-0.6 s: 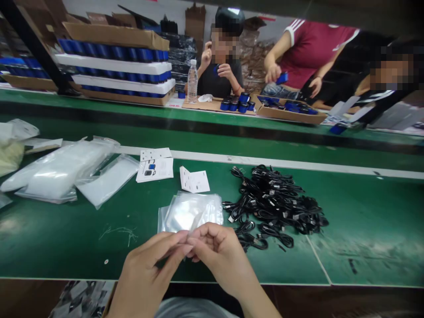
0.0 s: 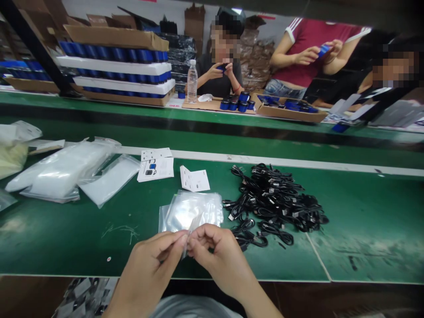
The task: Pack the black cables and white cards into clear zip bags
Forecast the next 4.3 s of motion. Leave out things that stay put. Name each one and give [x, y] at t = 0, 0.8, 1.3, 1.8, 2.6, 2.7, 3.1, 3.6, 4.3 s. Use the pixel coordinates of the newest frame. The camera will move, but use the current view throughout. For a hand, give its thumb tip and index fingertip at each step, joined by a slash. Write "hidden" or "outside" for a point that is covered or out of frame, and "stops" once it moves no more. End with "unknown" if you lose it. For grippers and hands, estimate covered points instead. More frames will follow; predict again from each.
clear zip bag: [192, 230] [196, 227] [192, 232] [187, 229] [169, 232] [168, 232] [166, 232] [155, 212] [161, 212]
folded white card: hidden hidden hidden hidden [186, 178] [187, 180] [188, 178] [172, 241] [177, 248]
left hand: [186, 241]/[193, 237] [189, 239]/[199, 234] [190, 237]/[195, 238] [194, 239]/[191, 255] [174, 233]/[167, 251] [175, 234]/[167, 251] [174, 232]/[167, 249] [155, 216]/[157, 228] [160, 225]/[160, 235]
right hand: [190, 240]/[188, 246] [197, 234]/[188, 241] [197, 239]/[192, 249] [198, 246]/[187, 241] [183, 178]/[194, 168] [178, 169]/[193, 165] [187, 172]/[189, 175] [185, 247]/[177, 254] [190, 253]/[179, 247]

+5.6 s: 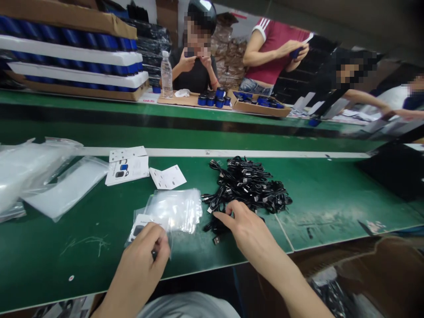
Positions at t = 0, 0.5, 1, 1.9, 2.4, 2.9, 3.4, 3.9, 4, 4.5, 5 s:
clear zip bag: [148, 231] [149, 233] [148, 236] [154, 231] [162, 256] [162, 261] [162, 289] [171, 273] [173, 271] [176, 272] [173, 264]
folded white card: [143, 230] [143, 230] [140, 232] [151, 231] [161, 258] [162, 265] [163, 296] [174, 279] [176, 275] [180, 276] [177, 273]
coiled black cable: [219, 221] [218, 203] [167, 243] [161, 235] [160, 260] [160, 262] [158, 289] [163, 275] [165, 271] [170, 272] [166, 255]
left hand: [164, 237]/[163, 251] [164, 236]/[164, 248] [157, 243]/[163, 241] [164, 257]/[170, 265] [174, 266]/[168, 246] [175, 268]/[169, 261] [172, 255]/[168, 274] [157, 246]/[160, 255] [156, 248]/[159, 255] [164, 252]/[166, 260] [174, 255]/[177, 250]
right hand: [230, 221]/[217, 217] [218, 212]/[215, 211] [173, 244]/[159, 252] [176, 244]/[167, 260] [173, 251]/[172, 257] [174, 276]/[169, 262] [180, 271]/[183, 276] [186, 244]/[186, 230] [186, 244]/[187, 227] [181, 250]/[182, 261] [179, 240]/[178, 247]

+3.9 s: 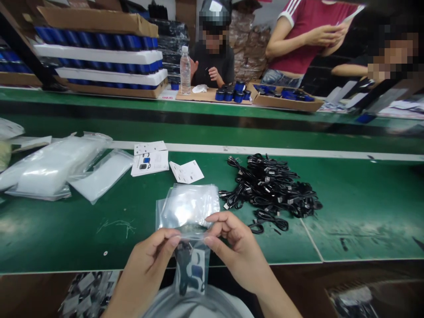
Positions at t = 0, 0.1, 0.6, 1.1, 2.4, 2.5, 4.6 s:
folded white card: [195, 269] [197, 265] [200, 267] [198, 263] [186, 264] [186, 265] hidden
coiled black cable: [183, 263] [185, 260] [189, 262] [186, 245] [180, 256] [180, 257] hidden
left hand: [179, 236]/[180, 244] [178, 237]/[179, 244] [184, 241]/[186, 249] [194, 246]/[196, 242] [180, 237]/[182, 247] [182, 239]/[182, 250] [159, 243]/[161, 235]
right hand: [206, 237]/[206, 224] [206, 237]/[207, 221] [201, 242]/[201, 252] [199, 232]/[198, 238] [190, 238]/[191, 252] [191, 240]/[192, 254] [194, 227]/[187, 229]

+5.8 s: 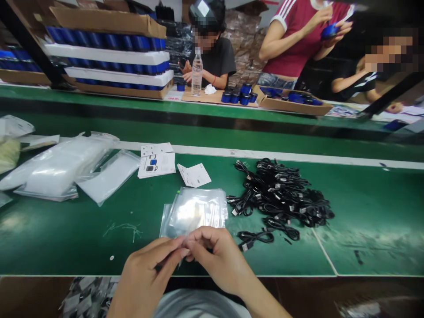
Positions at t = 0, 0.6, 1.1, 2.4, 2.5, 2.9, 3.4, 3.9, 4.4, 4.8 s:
clear zip bag: [184, 243] [187, 248] [163, 238] [155, 215] [161, 214] [152, 211] [158, 218] [173, 214] [178, 221] [168, 241]
folded white card: hidden hidden hidden [185, 240] [182, 240] [174, 258] [184, 248] [185, 257] [190, 242] [173, 242]
left hand: [184, 250]/[190, 247] [185, 249]/[182, 268] [186, 245]/[181, 264] [164, 222]/[167, 233] [164, 223]/[166, 235] [149, 221]/[152, 230] [156, 224]/[159, 232] [170, 236]/[172, 244] [186, 252]/[189, 255] [189, 271]/[196, 274]
right hand: [187, 241]/[182, 249] [194, 251]/[187, 258] [198, 242]/[194, 252] [198, 240]/[193, 251] [189, 254]/[181, 264] [164, 291]/[201, 223] [187, 257]/[187, 269] [200, 263]/[189, 264] [201, 269]/[189, 273] [194, 251]/[192, 255]

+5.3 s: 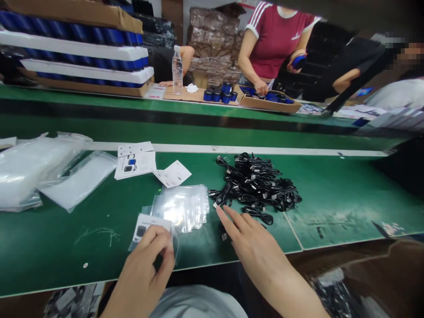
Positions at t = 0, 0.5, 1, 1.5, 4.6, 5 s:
clear zip bag: [154, 235] [152, 232] [153, 224] [161, 233] [177, 263] [180, 267]
folded white card: [150, 231] [150, 229] [150, 220] [159, 232] [176, 268] [178, 273]
coiled black cable: [232, 231] [189, 236] [175, 233] [169, 236] [182, 266] [183, 270]
left hand: [171, 244]/[171, 257] [171, 238]/[171, 252] [167, 244]/[171, 247] [176, 257]/[179, 263] [176, 243]/[177, 260] [177, 250]/[177, 265]
right hand: [231, 231]/[212, 214] [197, 231]/[203, 229] [185, 245]/[190, 242] [177, 240]/[165, 249] [190, 242]/[191, 252] [184, 247]/[183, 257]

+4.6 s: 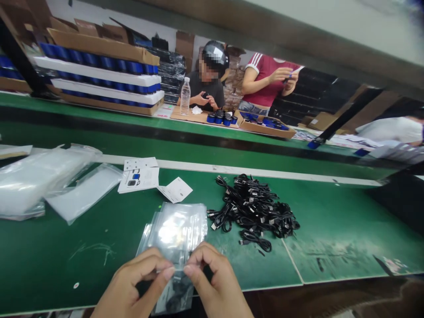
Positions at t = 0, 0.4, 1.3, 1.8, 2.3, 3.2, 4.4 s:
clear zip bag: hidden hidden [151, 251] [160, 261] [172, 251] [157, 254] [165, 247]
right hand: [188, 266]/[188, 277] [181, 271]/[180, 282] [173, 244]/[170, 250] [177, 260]/[181, 266] [168, 250]/[168, 261] [176, 269]/[167, 256] [176, 227]/[177, 213]

